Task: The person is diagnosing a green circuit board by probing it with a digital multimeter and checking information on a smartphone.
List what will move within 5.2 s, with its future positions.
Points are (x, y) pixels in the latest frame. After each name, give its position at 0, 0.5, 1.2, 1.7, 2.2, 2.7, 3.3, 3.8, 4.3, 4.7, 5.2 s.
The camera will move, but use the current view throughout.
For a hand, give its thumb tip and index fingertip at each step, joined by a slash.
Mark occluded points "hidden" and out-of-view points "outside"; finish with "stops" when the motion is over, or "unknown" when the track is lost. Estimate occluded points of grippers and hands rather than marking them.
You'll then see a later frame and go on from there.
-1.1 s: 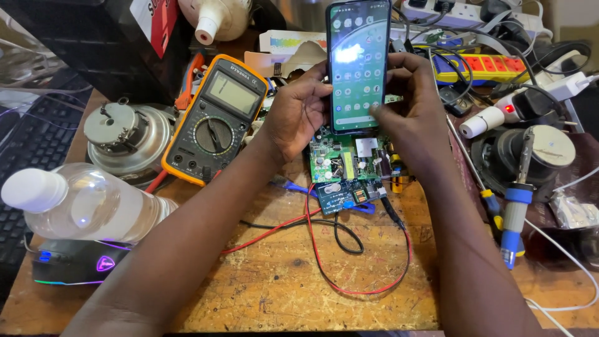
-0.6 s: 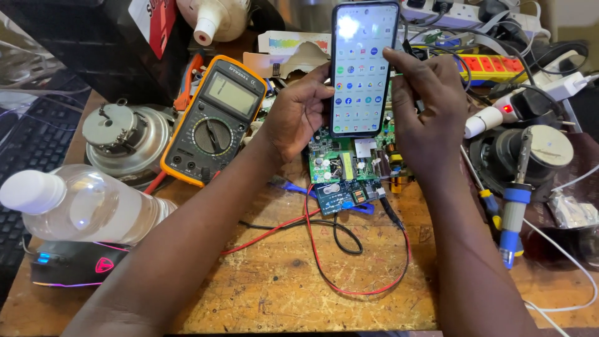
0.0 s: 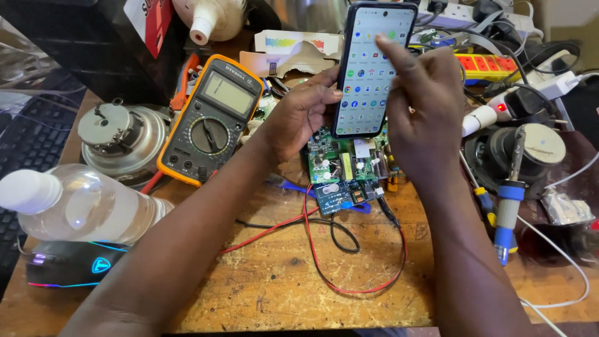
right hand: (399, 77)/(387, 35) (406, 81)/(392, 52) (410, 88)/(388, 81) (400, 89)/(381, 44) (410, 89)/(391, 63) (414, 81)/(398, 63) (410, 82)/(397, 64) (410, 74)/(397, 63) (409, 76)/(395, 64) (391, 76)/(388, 40) (417, 72)/(406, 60)

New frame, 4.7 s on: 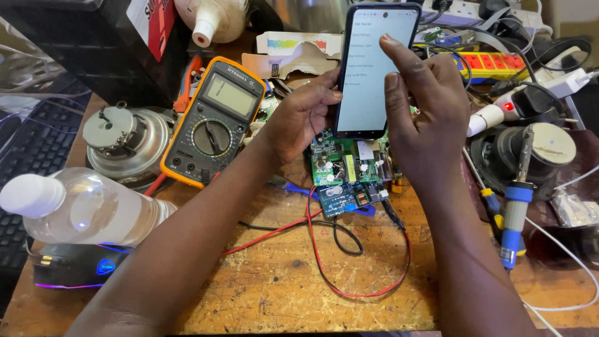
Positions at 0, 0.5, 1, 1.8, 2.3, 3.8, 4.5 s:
black smartphone: (373, 71) (373, 71) (367, 71) (364, 71) (365, 69) outside outside
left hand: (338, 94)/(363, 69) (336, 94)/(358, 68) (334, 91)/(355, 68) (334, 90)/(353, 67) (343, 89)/(359, 64) (375, 144)/(397, 143) (376, 149)/(395, 147)
right hand: (393, 75)/(390, 39) (420, 71)/(408, 59) (416, 88)/(397, 77) (414, 83)/(401, 73) (385, 88)/(408, 54) outside outside

